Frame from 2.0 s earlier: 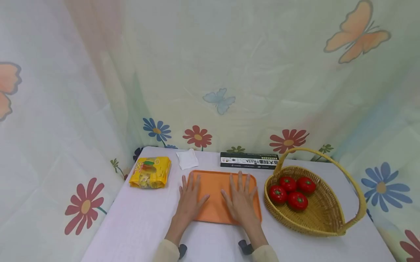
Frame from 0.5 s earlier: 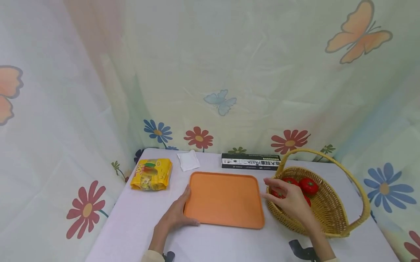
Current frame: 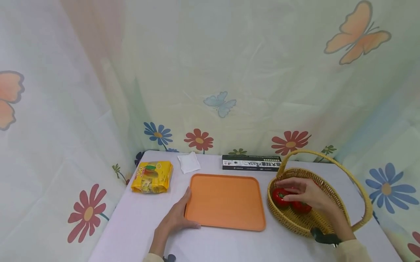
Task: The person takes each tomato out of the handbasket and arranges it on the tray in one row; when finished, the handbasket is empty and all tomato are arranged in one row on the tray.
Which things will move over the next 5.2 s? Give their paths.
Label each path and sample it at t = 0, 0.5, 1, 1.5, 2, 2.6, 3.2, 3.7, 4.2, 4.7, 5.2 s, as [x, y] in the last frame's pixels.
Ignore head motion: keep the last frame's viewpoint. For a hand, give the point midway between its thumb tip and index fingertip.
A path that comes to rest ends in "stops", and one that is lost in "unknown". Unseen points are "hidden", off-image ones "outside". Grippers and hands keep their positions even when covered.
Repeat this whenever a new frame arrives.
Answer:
red tomato: [281, 198] [281, 198] [281, 198] [281, 198] [281, 197] [281, 196] [283, 196] [285, 195] [284, 194] [273, 192] [249, 196]
right hand: [290, 190] [292, 190] [291, 192] [289, 195] [289, 196] [289, 197] [292, 197] [292, 195] [291, 193] [281, 191] [256, 193]

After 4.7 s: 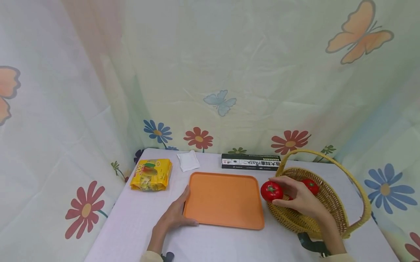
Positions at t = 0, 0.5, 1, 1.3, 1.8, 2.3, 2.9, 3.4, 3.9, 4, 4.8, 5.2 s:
red tomato: [272, 191] [248, 195] [224, 196] [212, 196] [204, 195] [200, 193] stops
right hand: [280, 190] [255, 192] [231, 194] [220, 193] [212, 192] [208, 191] [206, 190] [207, 191] [206, 190] [206, 191] [242, 193] [282, 195]

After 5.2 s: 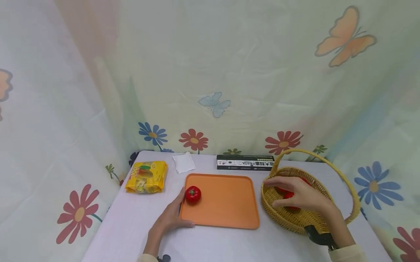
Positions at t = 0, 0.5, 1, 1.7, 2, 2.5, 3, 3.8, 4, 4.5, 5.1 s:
right hand: [276, 193] [294, 185] [292, 177] [292, 177] [291, 179] [290, 181] [289, 185] [285, 189] stops

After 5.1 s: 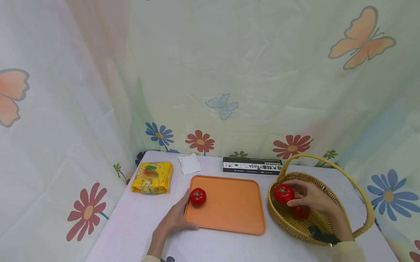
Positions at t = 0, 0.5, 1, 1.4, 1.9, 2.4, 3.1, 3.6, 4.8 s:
red tomato: [284, 194] [286, 196] [282, 196] [269, 196] [253, 197] [240, 196] [226, 199] [222, 199] [218, 199]
right hand: [293, 193] [294, 195] [290, 195] [277, 194] [260, 196] [247, 194] [233, 197] [230, 198] [226, 197]

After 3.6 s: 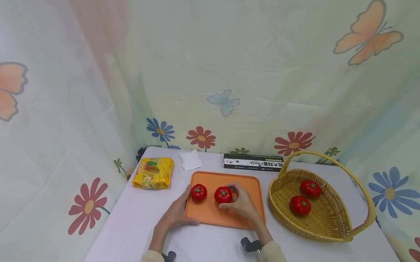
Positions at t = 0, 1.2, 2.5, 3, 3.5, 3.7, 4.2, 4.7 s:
right hand: [231, 195] [226, 193] [224, 192] [226, 190] [236, 188] [241, 189] [261, 191] [286, 183]

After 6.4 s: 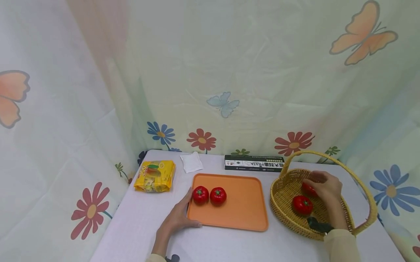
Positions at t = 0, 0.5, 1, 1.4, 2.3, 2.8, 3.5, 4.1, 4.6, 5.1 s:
red tomato: [310, 187] [309, 187] [304, 187] [302, 186] [299, 187] [299, 186] [300, 186] [300, 186] [298, 192] [289, 195]
right hand: [318, 176] [319, 179] [314, 183] [311, 182] [308, 183] [308, 184] [309, 182] [308, 183] [305, 189] [296, 193]

